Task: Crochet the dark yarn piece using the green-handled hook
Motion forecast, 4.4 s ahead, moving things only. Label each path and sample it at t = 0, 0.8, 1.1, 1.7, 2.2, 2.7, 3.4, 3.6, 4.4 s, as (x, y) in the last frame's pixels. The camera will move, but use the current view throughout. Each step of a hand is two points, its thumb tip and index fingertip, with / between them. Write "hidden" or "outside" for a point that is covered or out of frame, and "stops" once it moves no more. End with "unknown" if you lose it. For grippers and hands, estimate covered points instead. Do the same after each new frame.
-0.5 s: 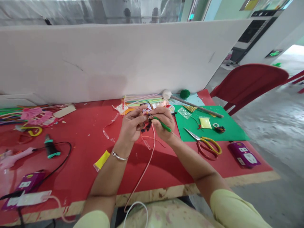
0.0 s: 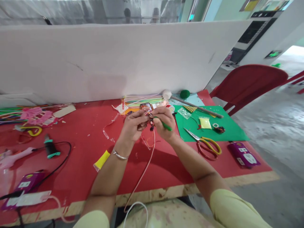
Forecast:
green-handled crochet hook: (165, 125) (174, 119) (177, 119) (176, 121) (176, 121) (168, 116) (166, 119) (164, 123) (170, 114)
dark yarn crochet piece: (150, 124) (145, 135) (147, 135) (143, 136) (144, 136) (147, 125) (149, 122) (150, 120) (154, 131)
left hand: (150, 117)/(149, 110) (144, 126)/(150, 120) (148, 126)/(151, 121) (148, 126)/(151, 120) (145, 127)/(152, 121) (149, 119)/(149, 110) (146, 116)/(147, 115) (148, 115)/(148, 112) (149, 123)/(150, 124)
right hand: (154, 120)/(150, 119) (158, 120)/(156, 125) (159, 120)/(158, 125) (159, 122)/(158, 125) (159, 123)/(158, 128) (154, 114)/(149, 121) (153, 112)/(150, 120) (152, 115)/(150, 117) (156, 112)/(154, 121)

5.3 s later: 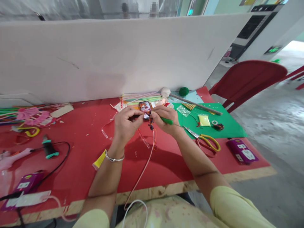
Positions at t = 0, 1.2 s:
left hand: (143, 115)/(144, 115) (144, 110)/(137, 98)

